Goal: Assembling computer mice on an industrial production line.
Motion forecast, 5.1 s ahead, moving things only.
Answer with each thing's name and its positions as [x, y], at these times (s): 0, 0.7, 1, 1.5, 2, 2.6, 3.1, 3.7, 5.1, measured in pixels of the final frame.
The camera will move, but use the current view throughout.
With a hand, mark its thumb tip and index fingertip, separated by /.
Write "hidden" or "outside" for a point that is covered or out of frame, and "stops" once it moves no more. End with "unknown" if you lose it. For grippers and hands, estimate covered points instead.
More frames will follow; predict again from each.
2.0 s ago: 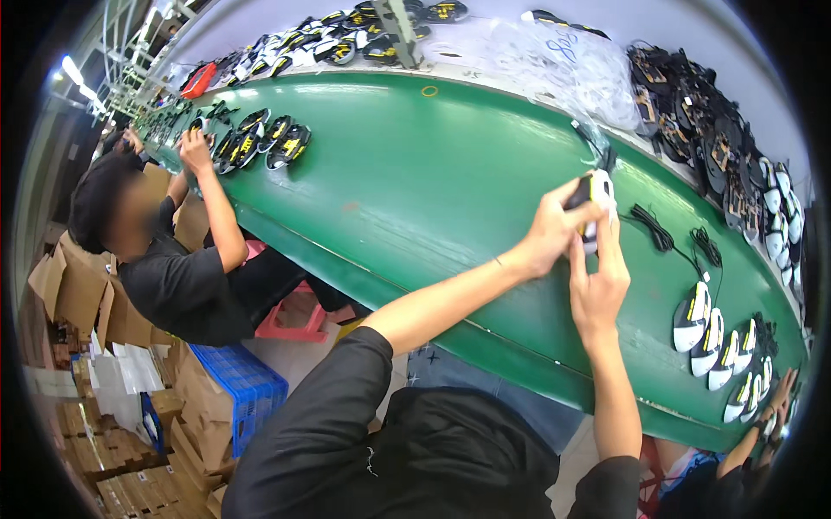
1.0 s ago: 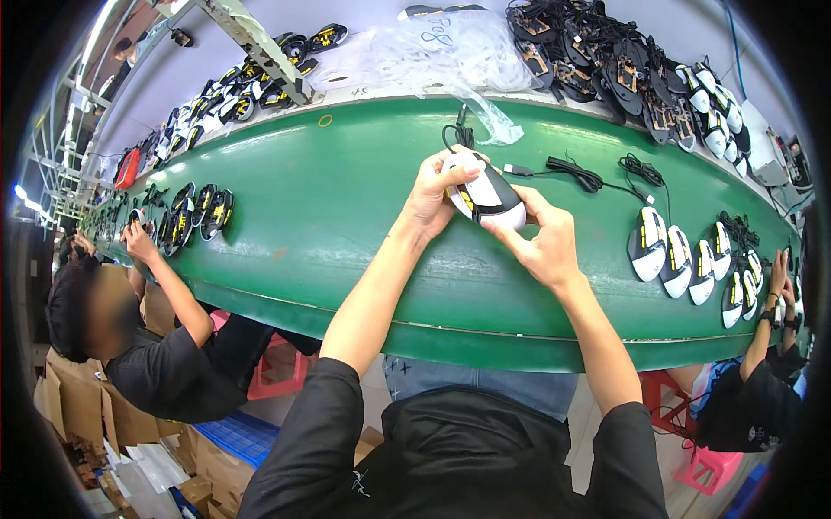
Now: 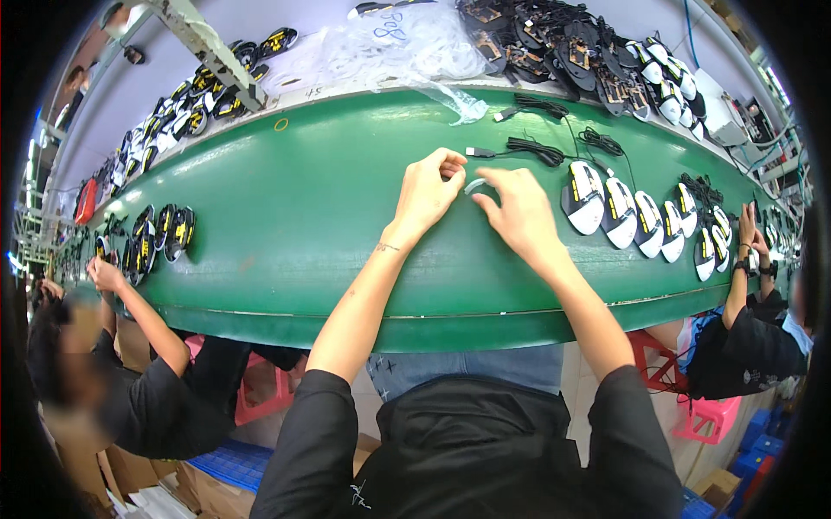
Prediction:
curved translucent plastic strip: [475, 183] [477, 185] hidden hidden hidden hidden [426, 327] hidden hidden
black mouse base with circuit board and cable: hidden hidden hidden [618, 49] [618, 7] [401, 189] [305, 274] [486, 221] [445, 220]
black mouse base with circuit board and cable: hidden hidden hidden hidden hidden [534, 127] [371, 106] [299, 163] [270, 253]
left hand: [464, 172]/[463, 162] [475, 173]/[467, 178] [467, 167]/[463, 178] [473, 178]/[466, 182] [478, 172]/[472, 175] [373, 134]/[422, 134] [286, 112]/[292, 92] [282, 187]/[294, 151] [277, 214]/[281, 206]
right hand: [484, 198]/[486, 172] [469, 202]/[476, 184] [511, 169]/[516, 159] [626, 51]/[635, 60] [649, 25]/[659, 43] [430, 235]/[422, 235] [362, 322]/[357, 323] [521, 229]/[539, 246] [487, 216]/[498, 226]

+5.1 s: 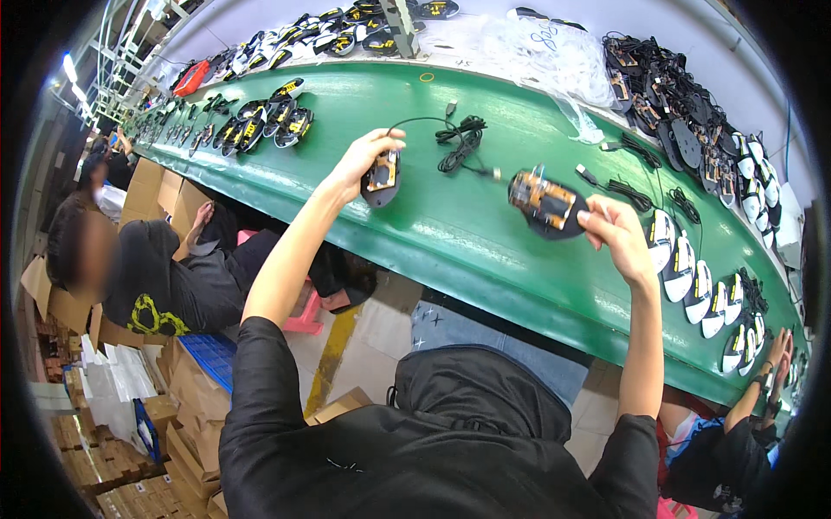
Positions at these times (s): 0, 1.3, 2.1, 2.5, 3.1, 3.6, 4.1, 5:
curved translucent plastic strip: hidden [534, 161] [576, 178] [594, 186] [561, 183] [560, 187] [560, 173] [554, 192]
black mouse base with circuit board and cable: [548, 205] [536, 206] [602, 205] [551, 157] [545, 147] [551, 156] [538, 144] [547, 158]
black mouse base with circuit board and cable: [380, 174] [427, 122] [387, 171] stops
left hand: [403, 144]/[407, 140] [488, 105]/[472, 117] [597, 220]/[605, 191] [553, 142]/[562, 135] [551, 146]/[538, 115] [568, 188]/[550, 125] [556, 158]/[522, 110] [550, 165]/[535, 118]
right hand: [582, 216]/[587, 228] [503, 157]/[503, 151] [609, 120]/[604, 129] [594, 169]/[580, 180] [572, 176]/[576, 169] [551, 198]/[552, 187] [575, 176]/[591, 169] [570, 197]/[597, 163]

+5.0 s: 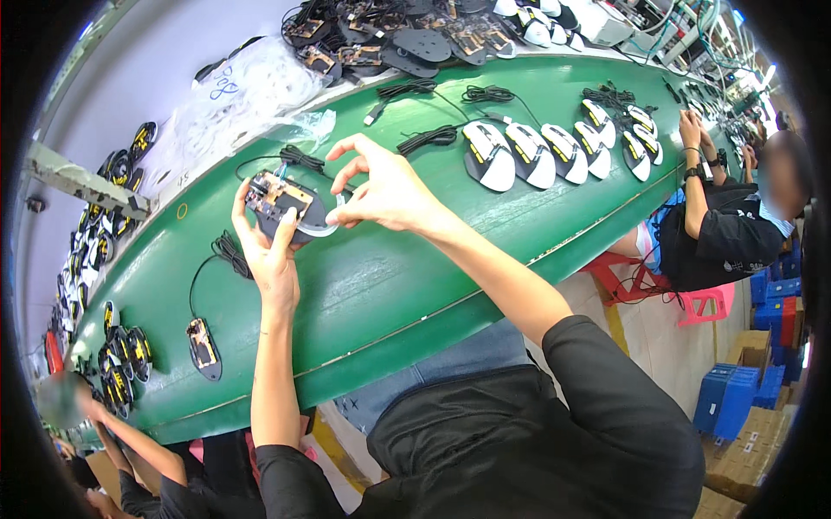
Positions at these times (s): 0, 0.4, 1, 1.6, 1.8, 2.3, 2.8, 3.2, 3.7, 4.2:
curved translucent plastic strip: [319, 231] [330, 236] [331, 221] [319, 244] [304, 263] [311, 273] [292, 256] [310, 249] [308, 251] [305, 254]
black mouse base with circuit board and cable: [286, 208] [294, 200] [293, 199] [288, 210] [275, 228] [288, 238] [263, 228] [285, 219] [302, 223] [283, 223]
white, black and yellow mouse top shell: [139, 353] [139, 353] [139, 353] [139, 353] [139, 353] [139, 353] [139, 353] [139, 353] [141, 347] [307, 184]
left hand: [293, 212]/[249, 182] [305, 206]/[260, 172] [319, 225]/[262, 168] [303, 216]/[285, 184] [285, 206]/[276, 192] [278, 209]/[292, 196] [264, 200]/[256, 196] [289, 203]/[275, 183] [275, 194]/[278, 185] [275, 200]/[286, 178]
right hand: [336, 219]/[335, 159] [339, 225]/[337, 164] [331, 204]/[335, 192] [321, 215]/[328, 213] [306, 238]/[316, 236] [319, 210]/[318, 197] [306, 229]/[296, 222] [189, 185]/[184, 177] [163, 337]/[150, 329] [357, 157]/[354, 142]

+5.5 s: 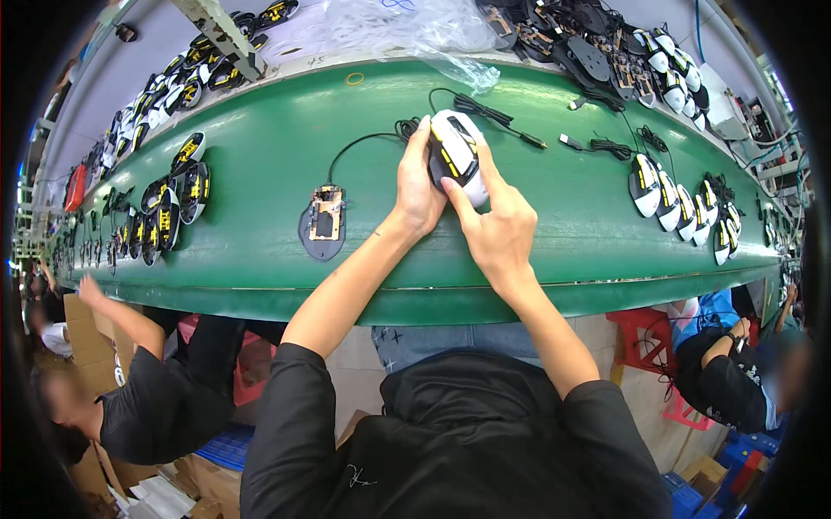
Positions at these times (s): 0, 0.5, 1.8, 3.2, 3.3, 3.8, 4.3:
black mouse base with circuit board and cable: [444, 163] [460, 154] [454, 167] hidden hidden hidden hidden
black mouse base with circuit board and cable: [322, 222] [322, 222] [322, 222] [385, 235] [389, 236] [401, 238] [151, 269]
white, black and yellow mouse top shell: [458, 154] [475, 152] [459, 152] [633, 201] stops
left hand: [423, 120]/[463, 120] [482, 147]/[473, 120] [439, 122]/[469, 128] [378, 209]/[389, 198] [371, 204]/[390, 195] [398, 211]/[395, 203] [98, 272]/[117, 244]
right hand: [450, 187]/[483, 142] [465, 192]/[496, 153] [473, 181]/[484, 162] [412, 216]/[415, 207] [413, 226]/[419, 219] [421, 235]/[422, 219] [461, 228]/[457, 210]

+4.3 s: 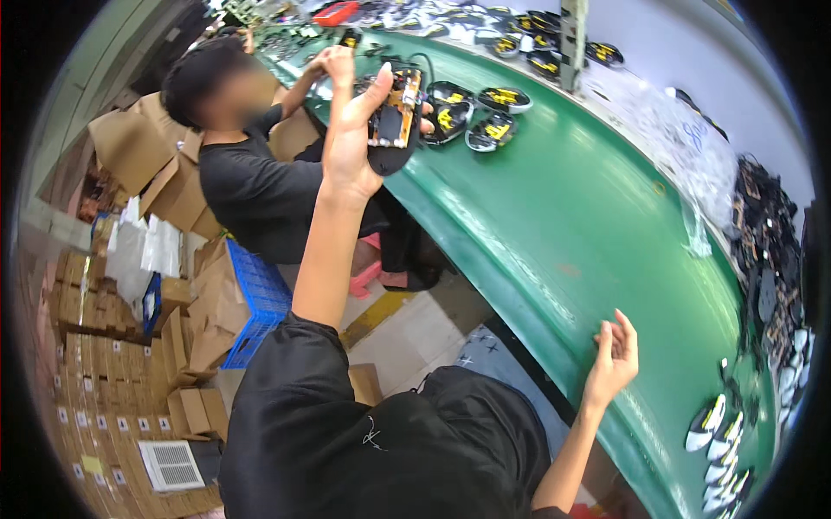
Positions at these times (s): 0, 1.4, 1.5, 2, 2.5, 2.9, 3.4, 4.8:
black mouse base with circuit board and cable: [393, 119] [352, 139] [370, 144] [375, 149] [376, 148] [371, 147] [381, 148] hidden
left hand: [376, 73]/[406, 77] [358, 125]/[366, 126] [386, 135]/[388, 145] [367, 134]/[375, 134] [363, 138]/[378, 134] [364, 138]/[378, 137] [364, 137]/[372, 139] [339, 146]/[356, 141]
right hand: [608, 324]/[615, 311] [603, 325]/[611, 315] [603, 324]/[611, 315] [614, 330]/[620, 321] [620, 329]/[625, 320] [620, 332]/[626, 322] [504, 246]/[502, 218] [547, 154]/[542, 113]

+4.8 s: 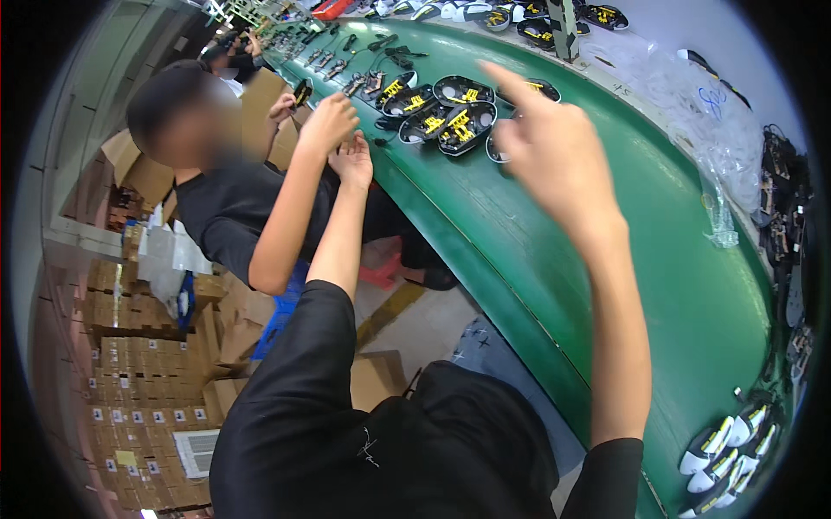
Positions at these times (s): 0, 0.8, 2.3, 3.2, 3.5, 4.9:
left hand: [330, 138]/[347, 130] [385, 126]/[391, 129] [386, 126]/[388, 133] [451, 100]/[431, 77] [482, 124]/[463, 96] [491, 126]/[478, 110]
right hand: [511, 130]/[501, 84] [516, 115]/[541, 86] [593, 230]/[606, 205] [599, 240]/[607, 219] [601, 245]/[610, 224] [607, 250]/[615, 228]

